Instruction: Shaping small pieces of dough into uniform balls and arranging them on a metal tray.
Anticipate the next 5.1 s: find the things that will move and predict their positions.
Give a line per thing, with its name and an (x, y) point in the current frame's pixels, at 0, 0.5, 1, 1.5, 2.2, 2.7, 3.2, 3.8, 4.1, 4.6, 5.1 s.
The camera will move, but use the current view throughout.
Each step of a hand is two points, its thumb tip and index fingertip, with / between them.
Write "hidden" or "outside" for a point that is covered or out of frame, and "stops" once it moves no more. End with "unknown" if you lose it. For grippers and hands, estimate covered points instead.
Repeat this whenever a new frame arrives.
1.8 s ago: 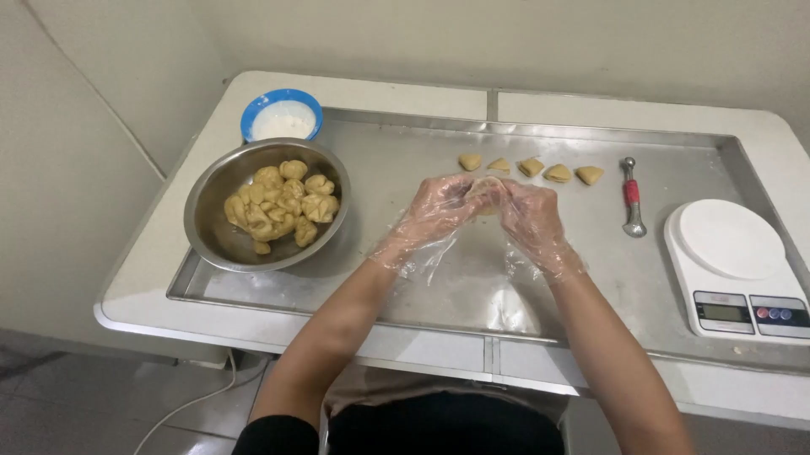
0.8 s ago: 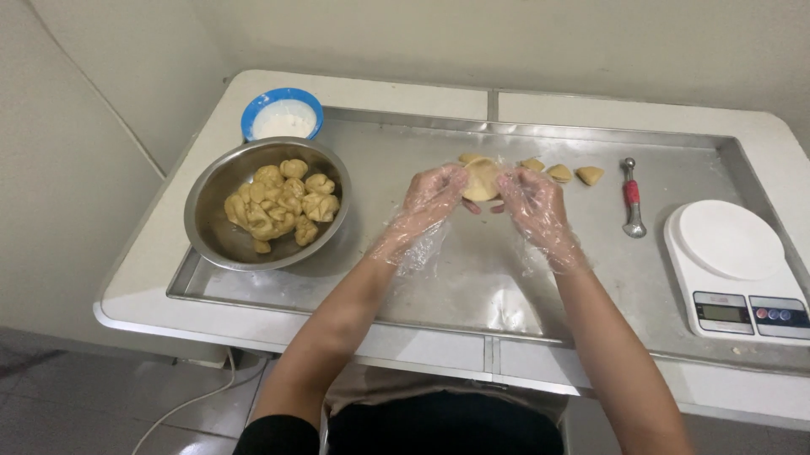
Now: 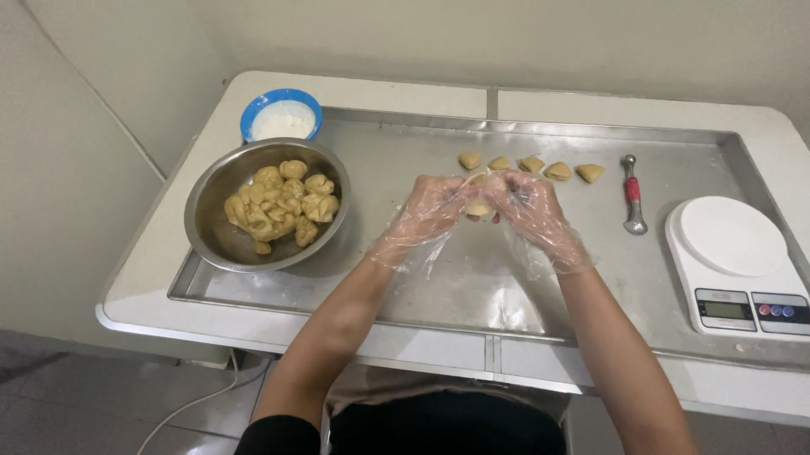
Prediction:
left hand: (478, 190)/(483, 191) (474, 196)/(480, 189) (481, 193)/(476, 178) (465, 186)/(477, 178) (475, 185)/(473, 169) (469, 186)/(474, 181) (472, 189)/(476, 183) (474, 193)/(475, 184) (476, 192)/(481, 190) stops

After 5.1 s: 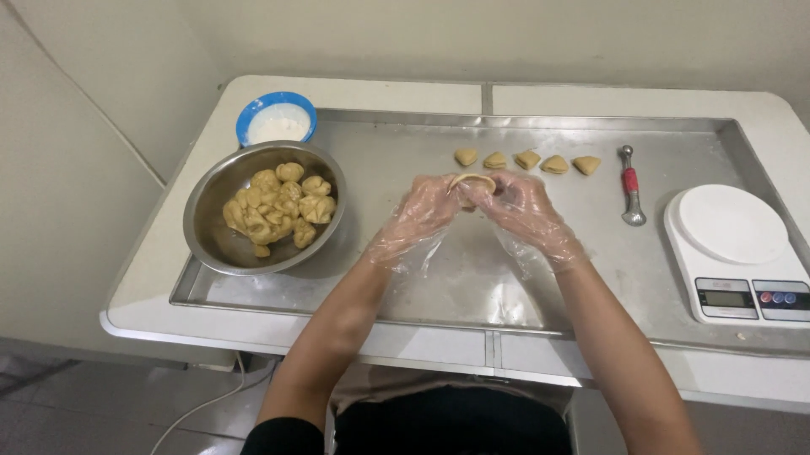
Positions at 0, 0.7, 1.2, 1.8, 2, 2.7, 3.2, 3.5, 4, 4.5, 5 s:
left hand: (471, 189)/(477, 186) (470, 183)/(470, 185) (469, 191)/(467, 188) (475, 193)/(469, 192) (474, 192)/(472, 183) (468, 183)/(468, 174) (456, 183)/(460, 176) (476, 191)/(466, 173) (471, 186)/(469, 183) (478, 195)/(478, 181) (476, 197)/(476, 184)
right hand: (473, 197)/(474, 190) (481, 186)/(482, 178) (482, 184)/(481, 179) (478, 190)/(476, 182) (482, 188)/(480, 181) (479, 190)/(479, 181) (475, 195)/(477, 183) (483, 187)/(485, 180) (485, 180)/(485, 176) stops

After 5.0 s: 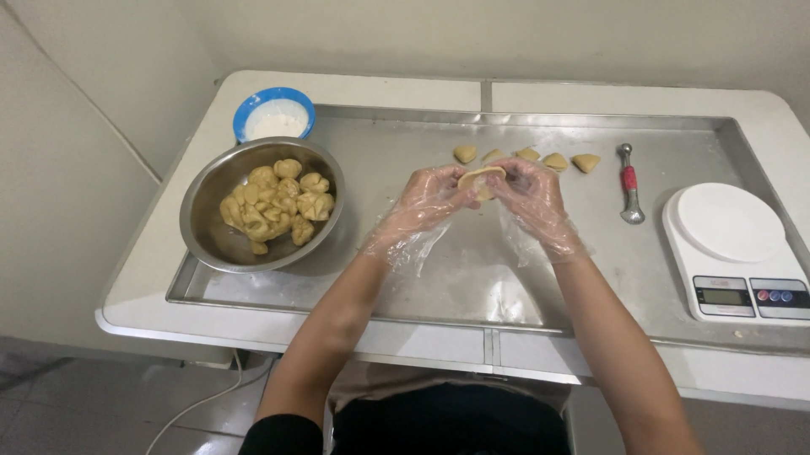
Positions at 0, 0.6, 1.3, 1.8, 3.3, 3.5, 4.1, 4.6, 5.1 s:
flattened dough piece: (482, 182) (483, 181) (479, 194) (474, 198) (472, 196) (469, 187) (468, 185) (471, 187) (473, 188)
left hand: (476, 192)/(476, 180) (476, 186)/(477, 176) (477, 191)/(473, 185) (464, 191)/(472, 185) (467, 191)/(473, 189) (459, 183)/(465, 175) (458, 187)/(467, 185) (465, 185)/(474, 185) (476, 190)/(471, 187)
right hand: (487, 178)/(487, 167) (490, 173)/(491, 166) (482, 189)/(482, 178) (477, 194)/(476, 183) (471, 193)/(475, 178) (479, 192)/(480, 184) (476, 192)/(479, 170) (477, 186)/(480, 169) (477, 188)/(475, 177)

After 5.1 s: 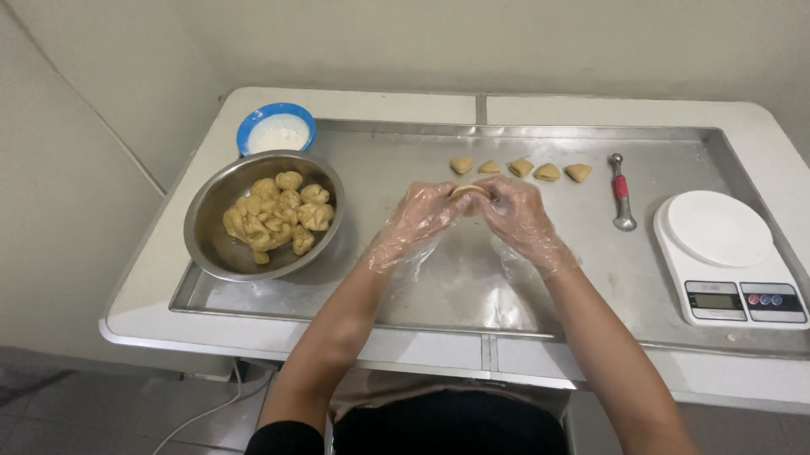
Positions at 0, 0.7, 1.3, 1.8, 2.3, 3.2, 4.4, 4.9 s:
left hand: (472, 199)/(467, 196) (460, 197)/(464, 191) (463, 200)/(468, 194) (468, 204)/(470, 191) (473, 200)/(466, 187) (464, 200)/(462, 177) (471, 203)/(466, 190) (455, 190)/(457, 188)

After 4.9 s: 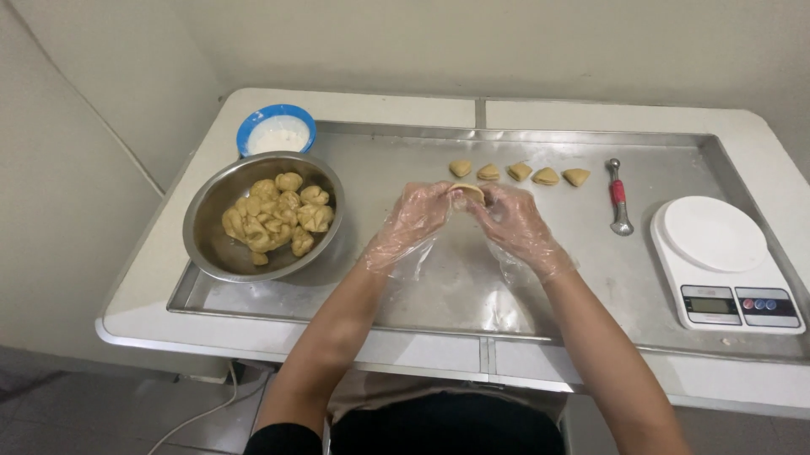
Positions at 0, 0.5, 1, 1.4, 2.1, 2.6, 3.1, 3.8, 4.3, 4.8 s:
left hand: (456, 193)/(457, 191) (457, 201)/(460, 206) (466, 207)/(465, 198) (460, 196)/(462, 186) (459, 203)/(460, 199) (457, 199)/(465, 194) (462, 206)/(462, 203) (459, 200)/(466, 193) (474, 203)/(460, 182) (461, 203)/(465, 203)

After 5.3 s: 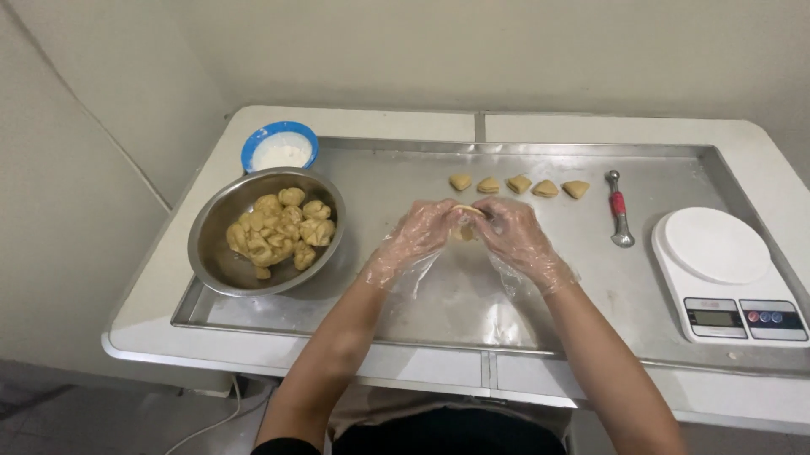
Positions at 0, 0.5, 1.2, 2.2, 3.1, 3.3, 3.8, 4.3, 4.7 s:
flattened dough piece: (466, 222) (466, 222) (468, 215) (466, 215) (468, 218) (470, 215) (474, 206) (472, 225) (471, 217)
left hand: (461, 211)/(463, 212) (463, 217)/(459, 216) (466, 216)/(468, 206) (457, 212)/(463, 208) (466, 217)/(455, 218) (460, 203)/(467, 215) (459, 202)/(467, 212) (470, 227)/(469, 221) (466, 215)/(467, 213)
right hand: (468, 216)/(469, 209) (470, 215)/(471, 210) (474, 212)/(477, 202) (468, 220)/(469, 210) (478, 209)/(476, 199) (481, 205)/(476, 205) (492, 195)/(480, 195) (478, 209)/(475, 209) (482, 205)/(483, 199)

